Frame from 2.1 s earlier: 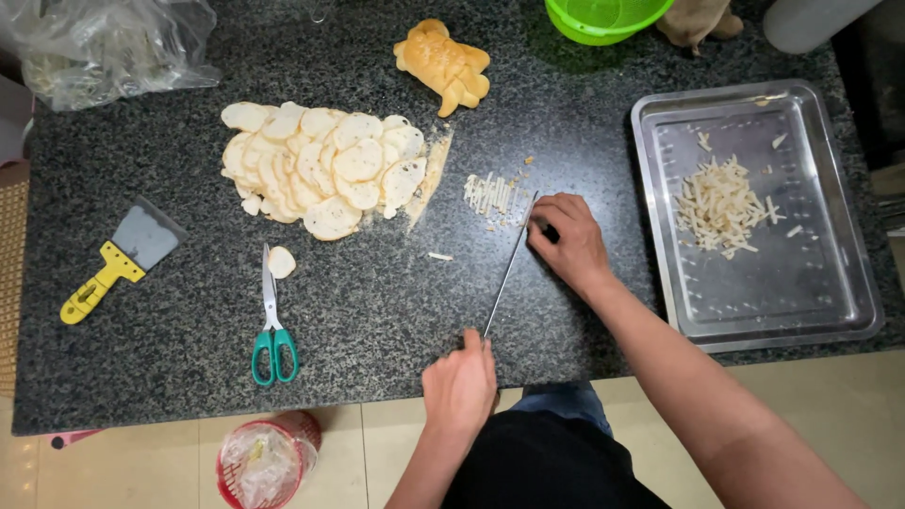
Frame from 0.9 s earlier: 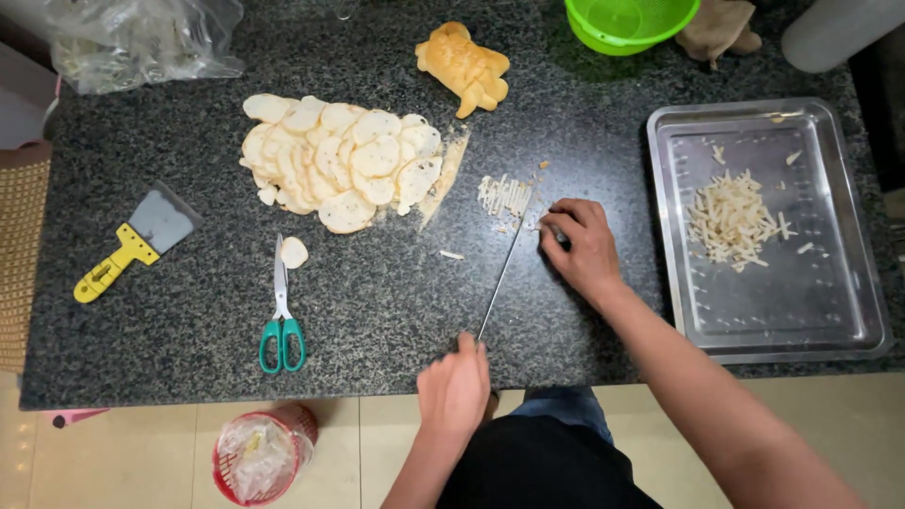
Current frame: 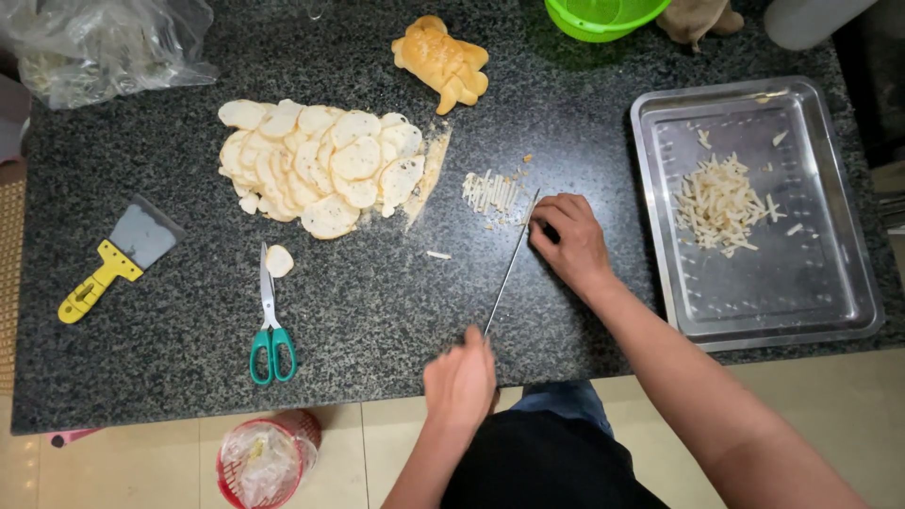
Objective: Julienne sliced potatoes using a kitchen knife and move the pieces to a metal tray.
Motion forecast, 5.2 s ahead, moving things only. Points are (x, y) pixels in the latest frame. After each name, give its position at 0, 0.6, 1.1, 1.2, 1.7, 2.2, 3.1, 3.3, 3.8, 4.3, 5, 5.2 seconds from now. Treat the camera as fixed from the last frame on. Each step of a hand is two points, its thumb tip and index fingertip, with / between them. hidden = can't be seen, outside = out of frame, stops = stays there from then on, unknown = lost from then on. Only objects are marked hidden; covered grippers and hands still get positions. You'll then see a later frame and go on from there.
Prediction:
long kitchen knife: (508, 273) (497, 286) (510, 280) (509, 280) (505, 289) (495, 280) (509, 277) (501, 296) (510, 283) (516, 269) (503, 289) (501, 283)
left hand: (487, 341)/(474, 349) (480, 349)/(466, 354) (491, 346)/(476, 352) (490, 347)/(475, 352) (487, 356)/(474, 362) (477, 348)/(464, 356) (487, 343)/(474, 343) (481, 363)/(468, 369) (490, 350)/(474, 356) (497, 336)/(483, 344) (484, 360)/(469, 366) (481, 352)/(468, 358)

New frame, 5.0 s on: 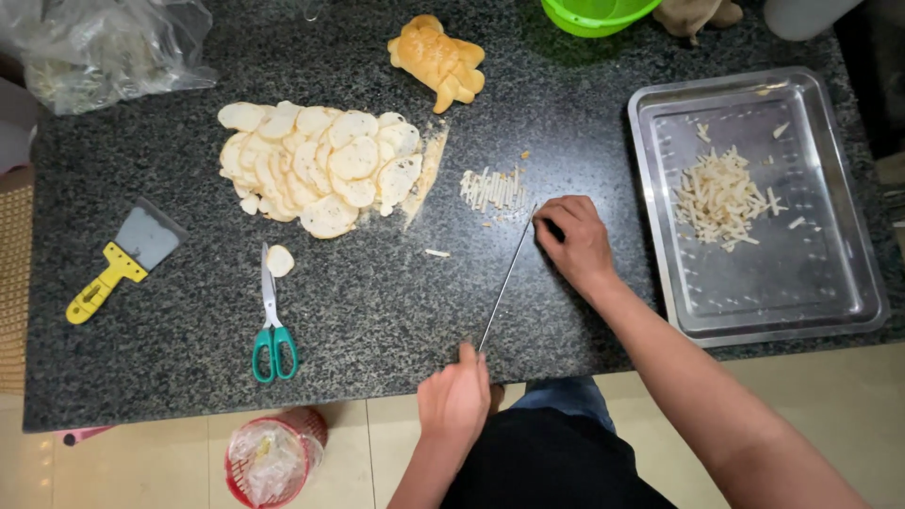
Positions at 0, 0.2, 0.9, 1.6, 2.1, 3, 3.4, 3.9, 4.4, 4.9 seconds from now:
long kitchen knife: (502, 288) (499, 282) (500, 284) (497, 290) (503, 287) (487, 292) (466, 298) (445, 314) (383, 307) (463, 266)
single potato strip: (437, 253) (437, 253) (437, 253) (437, 253) (437, 253) (437, 253) (437, 253) (437, 253) (436, 249) (644, 205)
left hand: (483, 359)/(469, 366) (480, 351)/(467, 358) (482, 352)/(469, 360) (477, 355)/(464, 360) (484, 353)/(470, 360) (474, 350)/(461, 360) (453, 355)/(441, 362) (435, 369)/(424, 376) (382, 372)/(374, 375) (453, 332)/(440, 341)
right hand: (539, 226)/(538, 219) (538, 225)/(539, 218) (538, 221)/(539, 205) (537, 221)/(541, 214) (536, 217)/(540, 211) (534, 211)/(537, 211) (536, 213)/(536, 196) (517, 207)/(523, 199) (433, 266)/(438, 257) (623, 198)/(627, 195)

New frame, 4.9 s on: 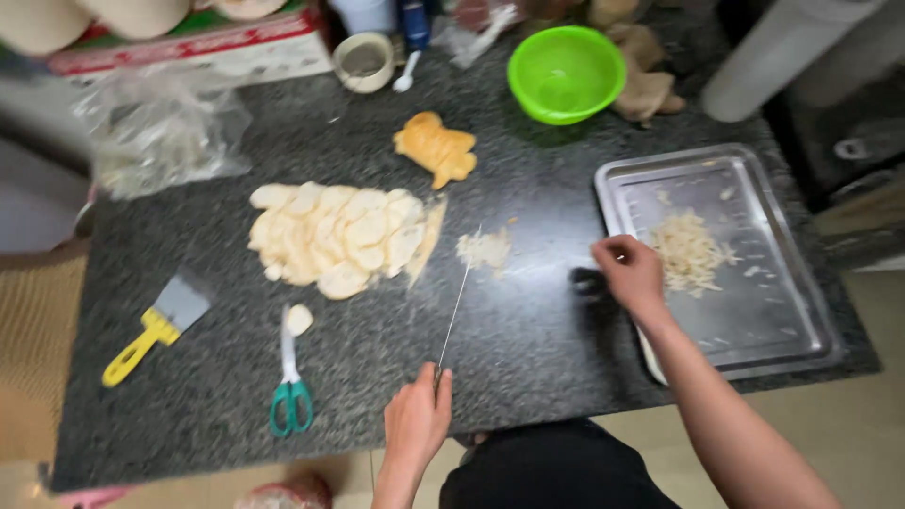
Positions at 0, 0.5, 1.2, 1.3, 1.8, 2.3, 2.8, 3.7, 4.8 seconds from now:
long kitchen knife: (455, 311) (475, 278) (435, 294) (436, 293) (455, 279) (499, 279) (450, 282) (444, 290) (438, 306)
single potato strip: (619, 257) (651, 257) hidden hidden hidden hidden hidden hidden hidden
left hand: (446, 372)/(435, 382) (463, 337)/(449, 342) (420, 344)/(410, 355) (420, 343)/(409, 352) (436, 329)/(424, 336) (479, 320)/(463, 325) (435, 331)/(423, 340) (431, 337)/(420, 345) (422, 356)/(411, 364)
right hand: (596, 250)/(600, 248) (637, 250)/(642, 238) (489, 255)/(490, 237) (490, 254)/(490, 240) (556, 240)/(557, 236) (716, 243)/(720, 235) (528, 228)/(528, 218) (513, 256)/(518, 255) (491, 272)/(499, 271)

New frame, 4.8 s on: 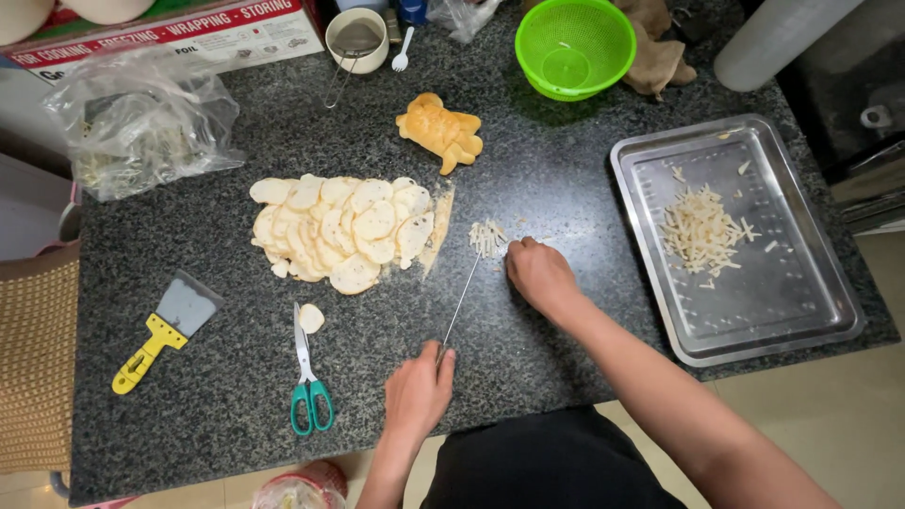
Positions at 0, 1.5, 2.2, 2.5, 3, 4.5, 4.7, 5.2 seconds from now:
long kitchen knife: (461, 300) (439, 275) (443, 281) (458, 275) (513, 272) (433, 285) (446, 285) (537, 295)
bunch of julienned potato strips: (486, 238) (482, 241) (491, 248) (518, 238) (720, 248) hidden hidden hidden
left hand: (450, 352)/(438, 360) (432, 337)/(422, 344) (434, 338)/(425, 348) (446, 333)/(436, 341) (494, 322)/(479, 329) (426, 337)/(418, 346) (435, 336)/(426, 340) (496, 336)/(487, 335)
right hand: (511, 261)/(518, 259) (487, 238)/(498, 220) (492, 240)/(493, 231) (521, 223)/(524, 217) (729, 227)/(731, 221) (472, 234)/(471, 230) (510, 213)/(512, 209) (733, 243)/(731, 237)

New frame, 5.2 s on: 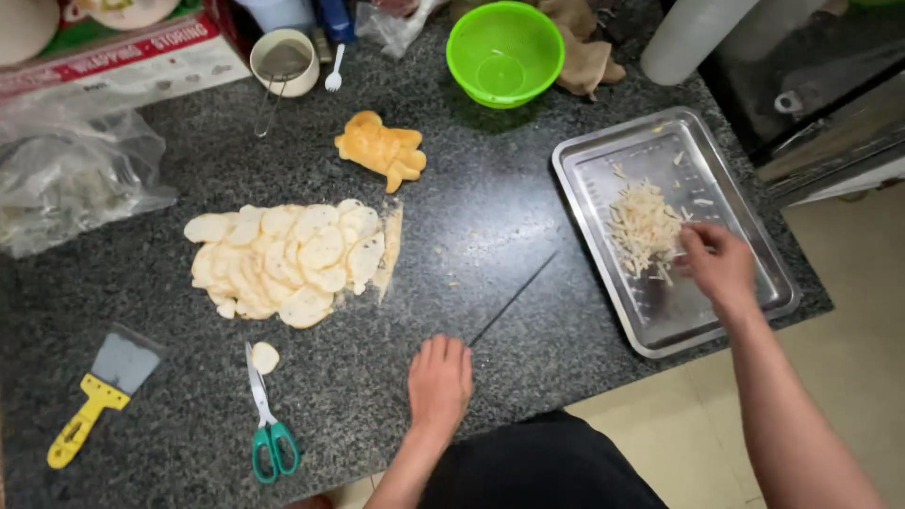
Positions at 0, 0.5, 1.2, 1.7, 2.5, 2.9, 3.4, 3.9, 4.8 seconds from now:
long kitchen knife: (505, 305) (427, 294) (416, 296) (406, 310) (389, 334) (365, 337) (334, 342) (310, 357) (437, 288)
thin oval potato slice: hidden hidden hidden hidden (475, 237) (468, 271) (483, 266) (499, 262) (499, 262)
left hand: (468, 352)/(460, 353) (426, 336)/(423, 341) (388, 351)/(382, 353) (359, 402)/(347, 404) (357, 399)/(351, 397) (354, 374)/(344, 366) (333, 419)/(326, 410) (317, 437)/(312, 430) (422, 361)/(416, 351)
right hand: (685, 233)/(682, 227) (658, 208)/(659, 209) (461, 240)/(457, 220) (354, 258)/(335, 240) (485, 245)/(486, 218) (472, 296)/(474, 263) (432, 298)/(418, 275) (361, 295)/(370, 283) (638, 233)/(640, 233)

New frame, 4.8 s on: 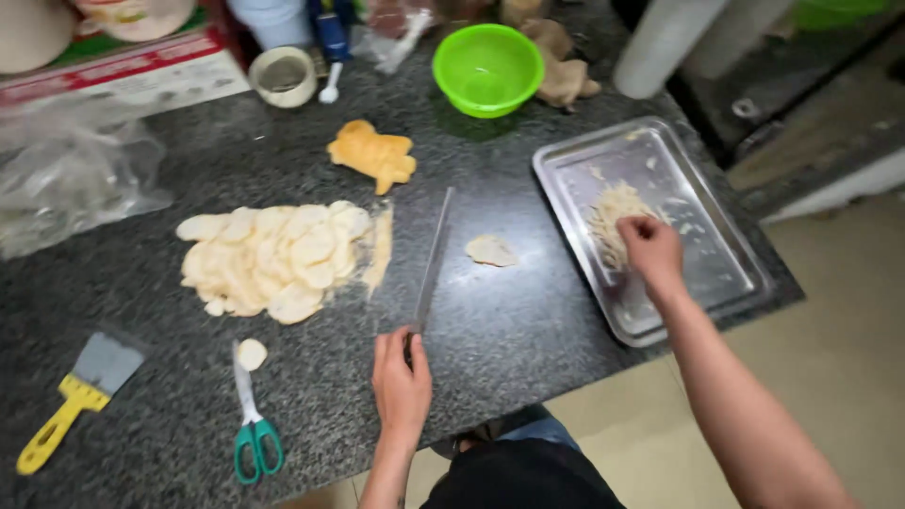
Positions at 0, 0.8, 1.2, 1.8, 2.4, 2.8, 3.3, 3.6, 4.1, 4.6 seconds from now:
long kitchen knife: (431, 269) (406, 309) (427, 305) (427, 298) (422, 331) (427, 310) (428, 300) (428, 308) (419, 312) (427, 314)
thin oval potato slice: (491, 252) (447, 259) stops
left hand: (416, 339)/(410, 330) (405, 375)/(399, 380) (424, 370)/(414, 378) (423, 361)/(415, 370) (417, 397)/(409, 409) (424, 374)/(413, 379) (423, 365)/(417, 375) (423, 370)/(416, 381) stops
right hand: (620, 222)/(622, 224) (445, 275)/(447, 259) (439, 270)/(438, 259) stops

